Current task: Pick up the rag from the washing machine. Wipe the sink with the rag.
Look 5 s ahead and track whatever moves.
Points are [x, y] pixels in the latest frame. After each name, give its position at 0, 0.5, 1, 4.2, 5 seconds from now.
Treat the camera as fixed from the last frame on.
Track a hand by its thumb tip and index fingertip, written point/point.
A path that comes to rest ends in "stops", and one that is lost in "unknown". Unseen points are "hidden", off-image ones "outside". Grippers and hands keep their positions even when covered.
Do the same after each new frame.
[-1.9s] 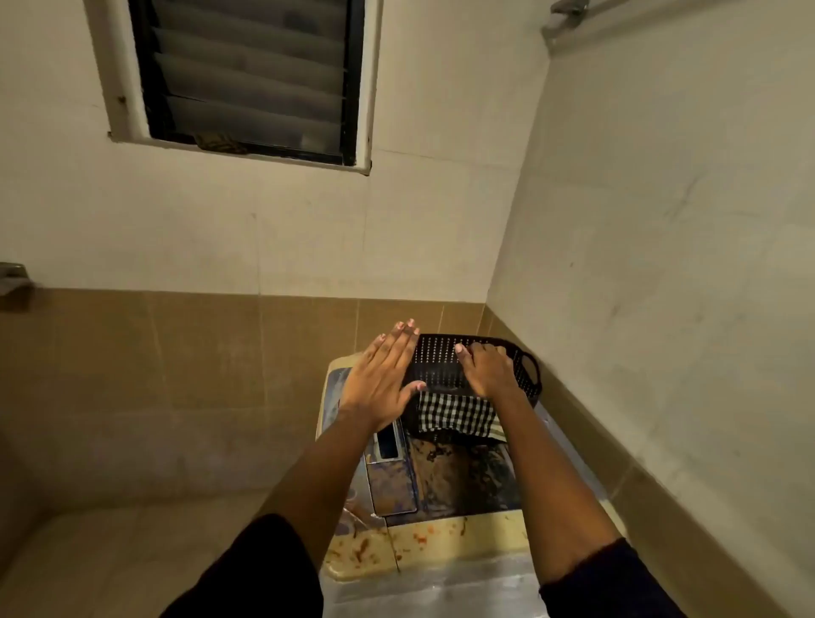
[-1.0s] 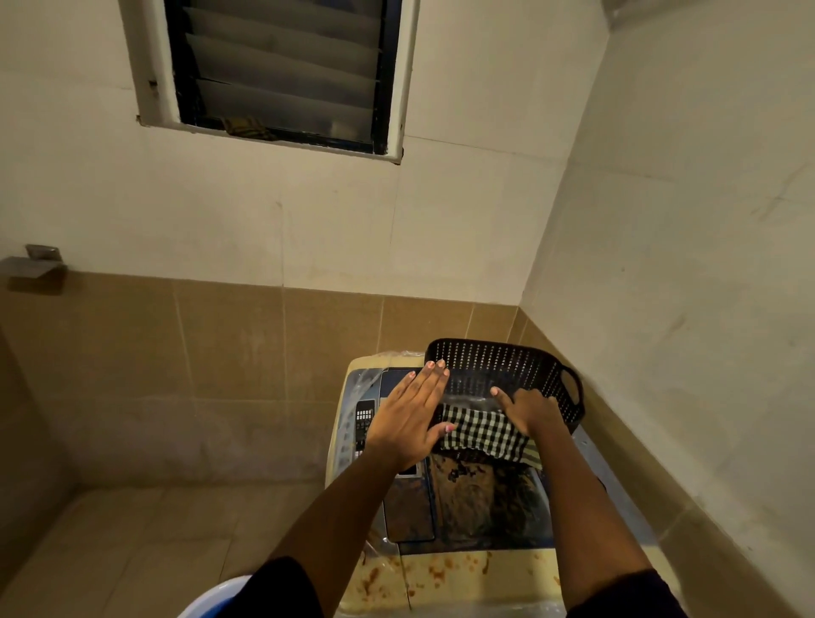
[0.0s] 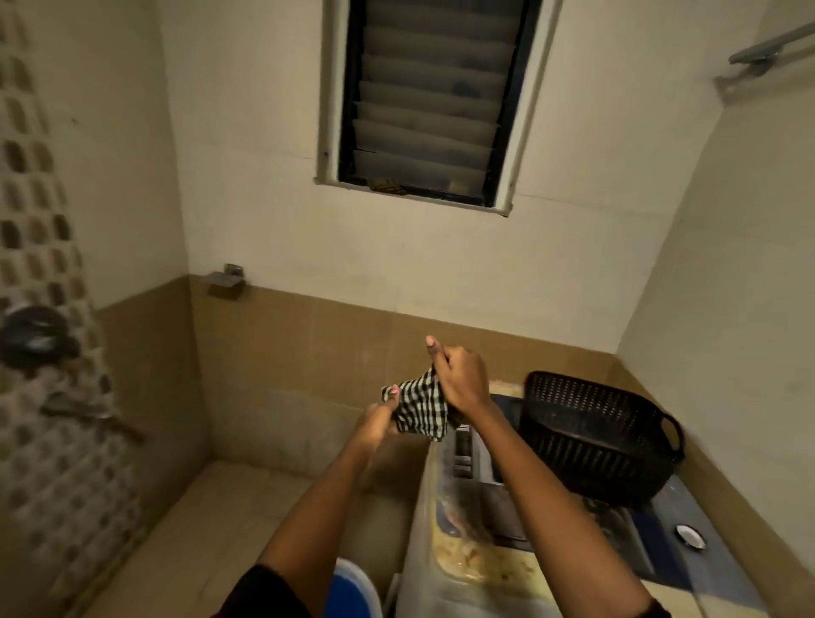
black and cream checkered rag: [420, 405] outside hidden outside outside
left hand: [400, 393]/[413, 411] outside unknown
right hand: [427, 339]/[445, 375] outside unknown

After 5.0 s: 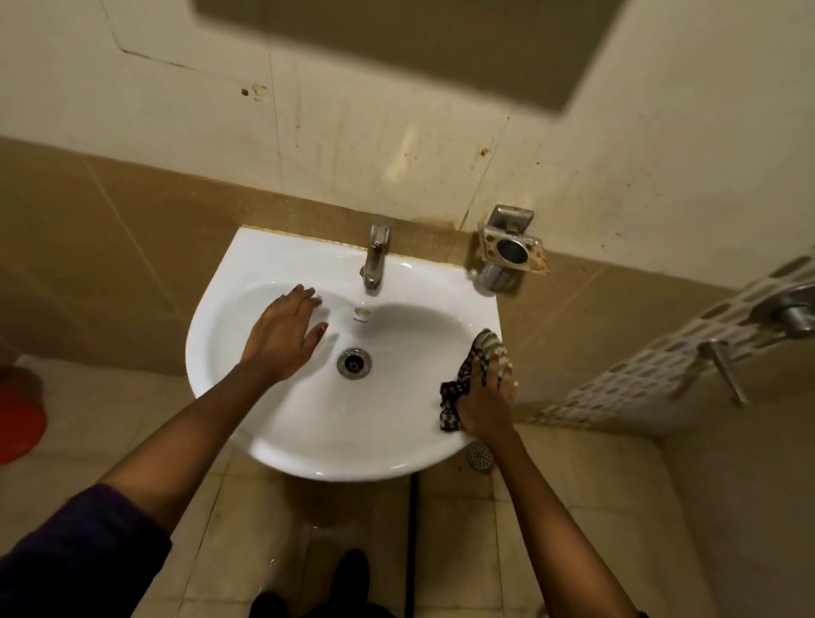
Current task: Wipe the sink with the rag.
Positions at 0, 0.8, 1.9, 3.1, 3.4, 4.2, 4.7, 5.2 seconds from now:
black and cream checkered rag: [474, 380] [226, 398] [325, 275] [282, 337] [386, 420] [460, 353] [303, 303] [392, 380]
left hand: [321, 324]/[314, 302] [201, 314]/[196, 302] [229, 332]/[203, 306] [237, 320]/[218, 295] stops
right hand: [460, 389]/[480, 357] [202, 428]/[201, 377] [321, 266]/[350, 256] [241, 345]/[268, 315] [361, 438]/[348, 417] [451, 392]/[443, 377] [331, 325]/[292, 311] [371, 386]/[367, 373]

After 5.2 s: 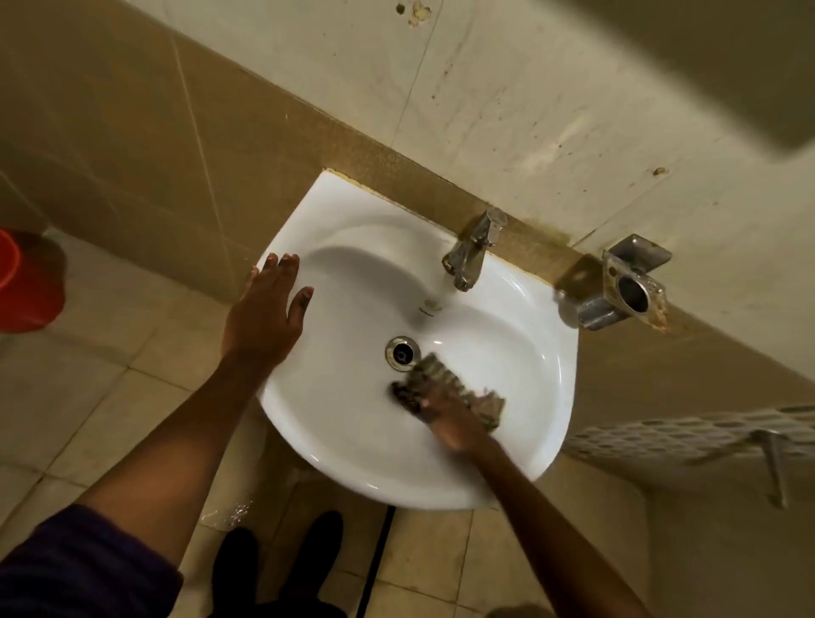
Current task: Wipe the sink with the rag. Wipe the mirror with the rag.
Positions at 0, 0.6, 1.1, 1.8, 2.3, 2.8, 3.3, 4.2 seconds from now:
black and cream checkered rag: [446, 391] [463, 378] [392, 346] [469, 350] [447, 458] [484, 353] [350, 462] [517, 431]
left hand: [304, 288]/[290, 254] [302, 288]/[290, 255] [301, 288]/[289, 256] [301, 287]/[290, 258] [299, 286]/[290, 258] [298, 285]/[291, 258] [301, 287]/[290, 260] [519, 405]/[515, 398]
right hand: [424, 393]/[419, 374] [442, 391]/[443, 360] [380, 356]/[384, 327] [477, 387]/[451, 357] [445, 466]/[438, 464] [497, 396]/[472, 371] [334, 489]/[324, 434] [536, 451]/[517, 411]

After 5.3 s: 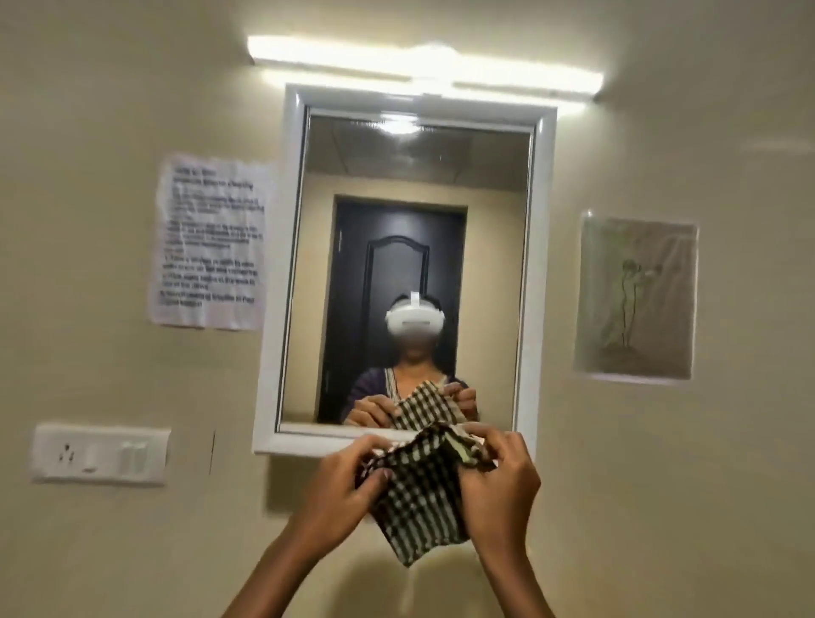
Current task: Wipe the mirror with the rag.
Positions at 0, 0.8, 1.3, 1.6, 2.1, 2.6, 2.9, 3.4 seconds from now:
black and cream checkered rag: [423, 491] [371, 139] [332, 120] [477, 131] [509, 268] [412, 131] [321, 126] [310, 278]
left hand: [392, 467]/[401, 455] [296, 187]/[273, 179] [289, 192]/[282, 200] [289, 194]/[279, 194] [287, 195]/[275, 191] [280, 176]/[283, 193] [280, 178]/[255, 165] [237, 207]/[238, 184]
right hand: [458, 450]/[458, 428] [345, 139]/[351, 80] [309, 96]/[327, 93] [459, 104]/[471, 111] [483, 271]/[518, 229] [380, 149]/[395, 99] [309, 129]/[300, 85] [287, 299]/[273, 274]

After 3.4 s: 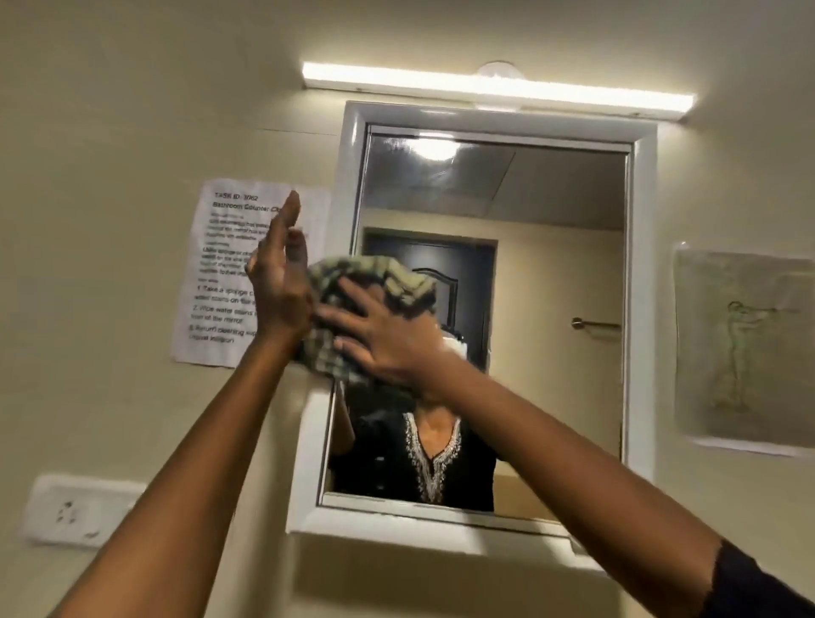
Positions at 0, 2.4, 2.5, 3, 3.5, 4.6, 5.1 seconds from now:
black and cream checkered rag: [365, 312] [439, 315] [452, 413] [593, 185] [594, 470] [532, 533] [614, 513]
left hand: [292, 226]/[291, 201] [353, 348]/[336, 306] [363, 359]/[347, 308] [365, 349]/[343, 308] [384, 361]/[367, 305] [396, 350]/[381, 297] [400, 355]/[385, 299]
right hand: [339, 337]/[322, 307] [410, 349]/[409, 308] [439, 453]/[433, 410] [552, 193]/[574, 152] [581, 495]/[572, 439] [535, 552]/[512, 551] [603, 541]/[595, 480]

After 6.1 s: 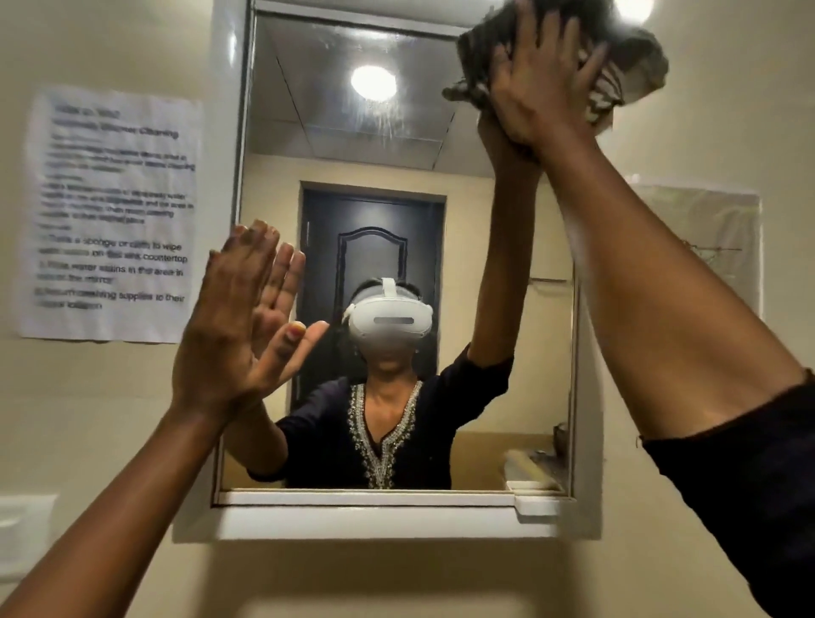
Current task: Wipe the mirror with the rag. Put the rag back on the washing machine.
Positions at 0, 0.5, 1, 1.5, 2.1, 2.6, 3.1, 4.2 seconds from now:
black and cream checkered rag: [558, 61] [314, 424] [487, 542] outside hidden hidden hidden hidden
left hand: [299, 315]/[259, 232] [260, 344]/[221, 265] outside outside unknown
right hand: [506, 50]/outside [279, 491]/[263, 437] [491, 575]/[447, 567] outside unknown

